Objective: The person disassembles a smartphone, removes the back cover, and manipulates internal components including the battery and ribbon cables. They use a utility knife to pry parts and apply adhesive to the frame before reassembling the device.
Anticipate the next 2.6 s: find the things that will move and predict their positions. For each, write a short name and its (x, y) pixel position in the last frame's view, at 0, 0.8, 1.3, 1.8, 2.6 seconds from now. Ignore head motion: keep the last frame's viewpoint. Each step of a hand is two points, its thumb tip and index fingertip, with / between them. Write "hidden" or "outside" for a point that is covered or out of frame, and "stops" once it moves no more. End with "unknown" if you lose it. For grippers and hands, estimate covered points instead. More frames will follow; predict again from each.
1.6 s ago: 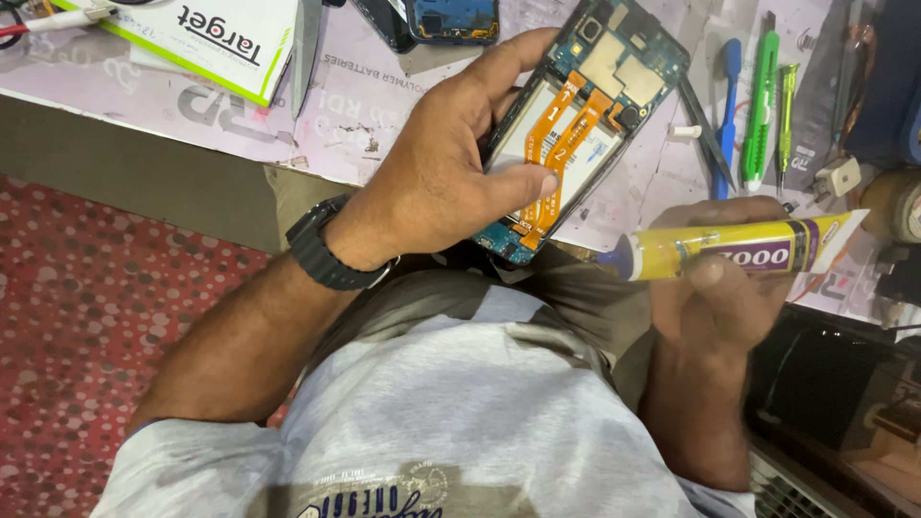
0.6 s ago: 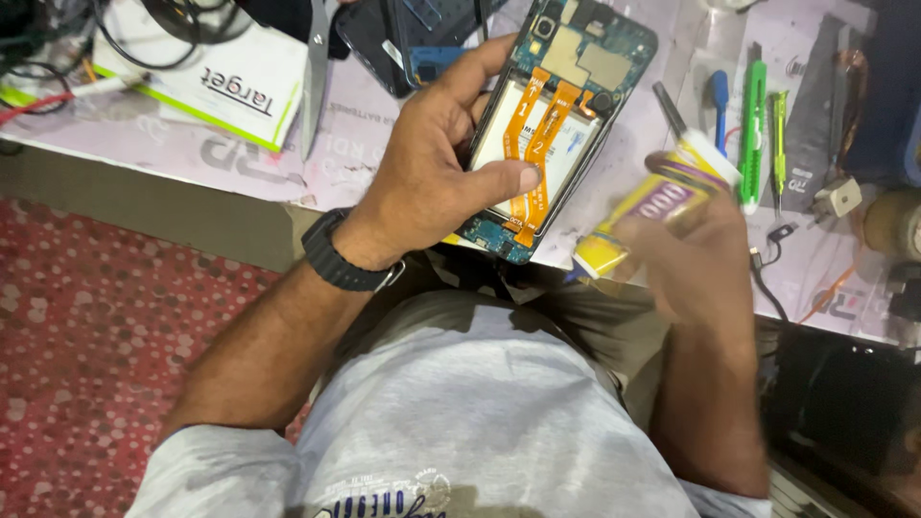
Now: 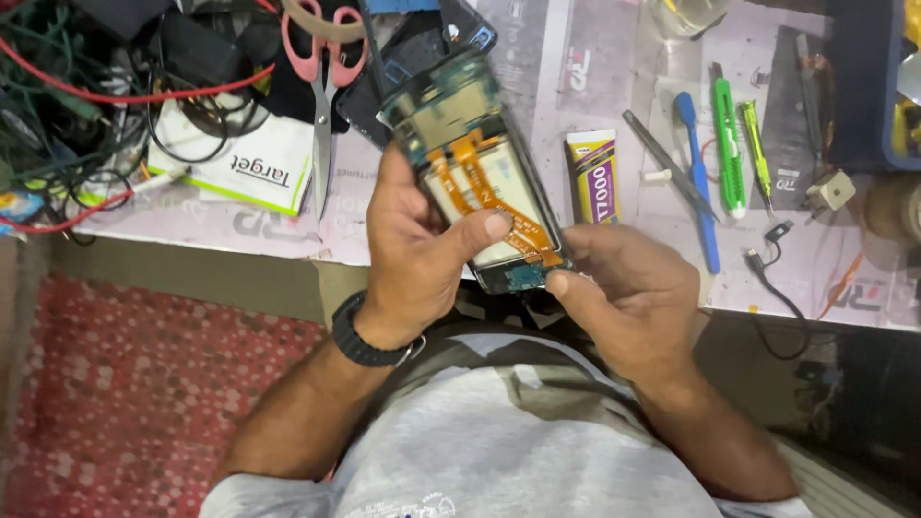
opened smartphone with orange ribbon cables: (479, 176) (473, 235) (480, 247) (485, 264) (552, 206)
left hand: (498, 220)/(455, 131) (487, 268)/(482, 227) (493, 283)/(496, 241) (492, 295)/(500, 251) (555, 222)/(579, 161)
right hand: (559, 280)/(562, 237) (552, 279)/(550, 262) (548, 273)/(543, 261) (544, 274)/(537, 274) (603, 210)/(599, 200)

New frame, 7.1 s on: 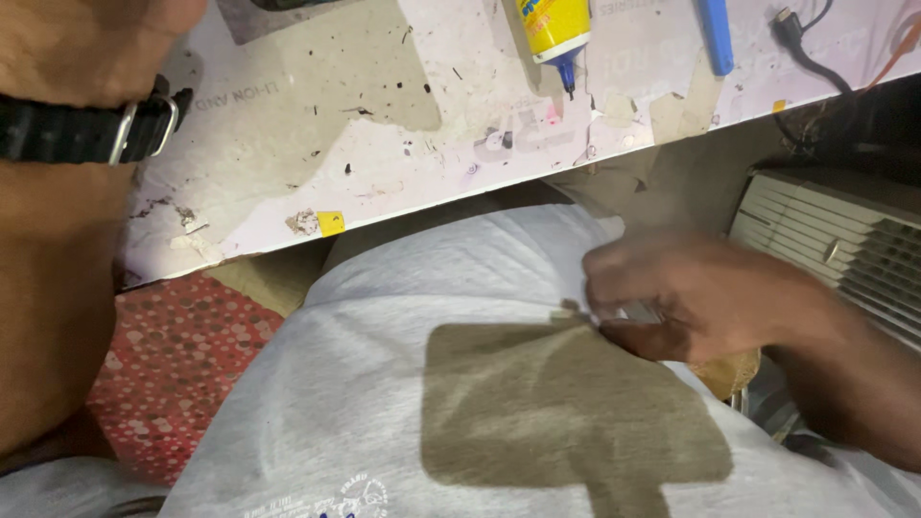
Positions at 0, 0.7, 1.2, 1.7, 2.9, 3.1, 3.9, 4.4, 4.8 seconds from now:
yellow and purple T7000 glue tube: (553, 20) (553, 20) (553, 20) (553, 20) outside outside outside outside outside
right hand: (611, 343)/(586, 315) (605, 312)/(553, 271) (684, 192)/(693, 147) outside outside outside outside outside outside

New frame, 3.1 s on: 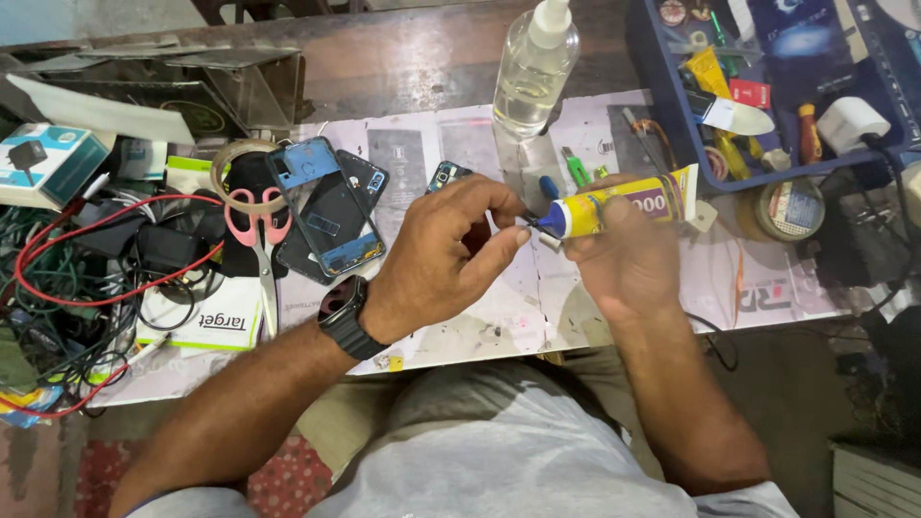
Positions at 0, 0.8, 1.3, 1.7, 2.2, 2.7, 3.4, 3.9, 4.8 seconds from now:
yellow and purple T7000 glue tube: (622, 206) (633, 228) (649, 228) (627, 222) (582, 237) (625, 254) (623, 287) (636, 302) (619, 331)
left hand: (520, 235)/(513, 215) (491, 202)/(495, 222) (531, 237)/(499, 253) (544, 243)/(540, 226) (534, 243)/(531, 237) (534, 269)/(527, 254) (509, 277)/(498, 282) (500, 286)/(504, 312) (510, 269)/(501, 294)
right hand: (619, 203)/(605, 187) (604, 230)/(614, 199) (639, 233)/(629, 200) (625, 221)/(608, 204) (610, 233)/(581, 231) (624, 258)/(604, 225) (577, 296)/(593, 248) (600, 313)/(598, 270) (557, 325)/(592, 293)

